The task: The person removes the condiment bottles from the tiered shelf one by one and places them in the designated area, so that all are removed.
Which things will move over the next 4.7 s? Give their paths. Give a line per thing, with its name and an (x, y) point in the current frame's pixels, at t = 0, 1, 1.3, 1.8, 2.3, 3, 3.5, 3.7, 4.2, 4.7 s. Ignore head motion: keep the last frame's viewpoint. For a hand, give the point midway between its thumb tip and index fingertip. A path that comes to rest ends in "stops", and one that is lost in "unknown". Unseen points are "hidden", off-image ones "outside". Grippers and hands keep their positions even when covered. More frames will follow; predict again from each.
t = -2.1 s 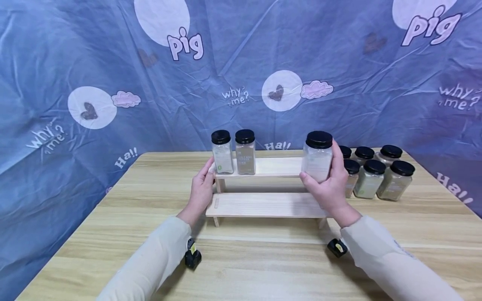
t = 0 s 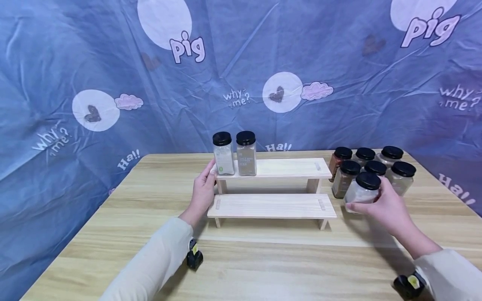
right hand: (365, 194) (360, 200) (361, 198) (369, 171) (348, 135) (292, 132) (267, 142) (259, 145) (251, 150) (248, 151)

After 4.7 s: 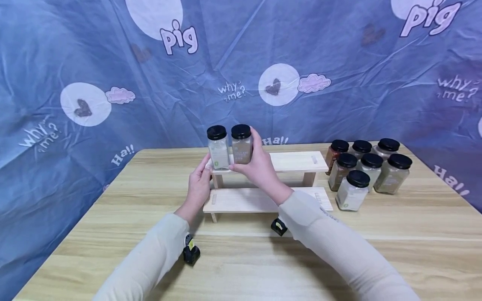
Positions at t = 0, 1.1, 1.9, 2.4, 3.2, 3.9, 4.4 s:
black-lidded jar of gray-brown spice: (242, 147) (243, 148) (248, 147) (257, 149) (288, 153) (335, 156) (387, 164)
right hand: (244, 146) (244, 146) (249, 146) (257, 147) (287, 152) (334, 156) (385, 163)

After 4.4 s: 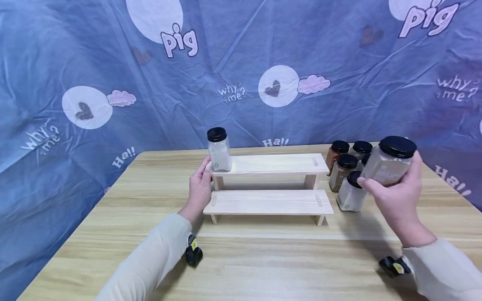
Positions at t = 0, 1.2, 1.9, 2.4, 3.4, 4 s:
black-lidded jar of gray-brown spice: (387, 164) (395, 187) (387, 194) (383, 195) (380, 198) (380, 198)
right hand: (385, 163) (393, 193) (389, 197) (386, 197) (393, 140) (342, 117)

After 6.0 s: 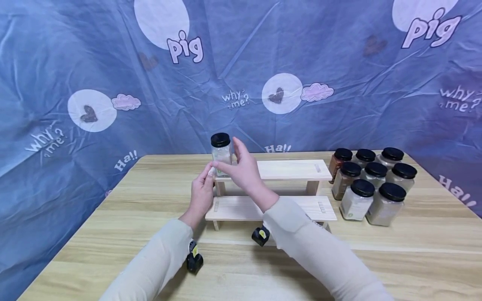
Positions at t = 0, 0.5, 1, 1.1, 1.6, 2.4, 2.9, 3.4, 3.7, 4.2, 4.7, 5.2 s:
black-lidded jar of white seasoning: (222, 155) (222, 155) (223, 155) (224, 155) (227, 154) (239, 152) (256, 152) (274, 154) (287, 155) (318, 157) (349, 163) (380, 170)
right hand: (228, 149) (225, 152) (226, 152) (227, 152) (230, 151) (243, 150) (260, 149) (280, 151) (294, 152) (325, 155) (356, 161) (387, 169)

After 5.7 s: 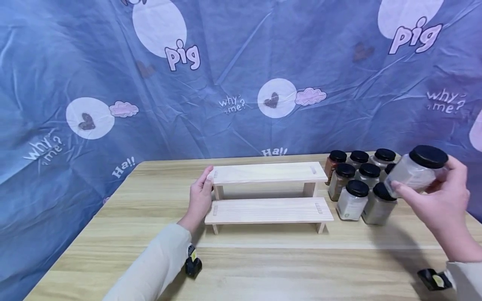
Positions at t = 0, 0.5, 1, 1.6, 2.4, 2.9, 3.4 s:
black-lidded jar of white seasoning: (416, 173) (435, 183) (421, 193) (415, 200) (407, 201) stops
left hand: (215, 171) (215, 171) (215, 171) (215, 171) (215, 171) (215, 171) (207, 157)
right hand: (423, 170) (440, 181) (420, 194) (412, 204) (407, 203) (404, 201) (433, 142)

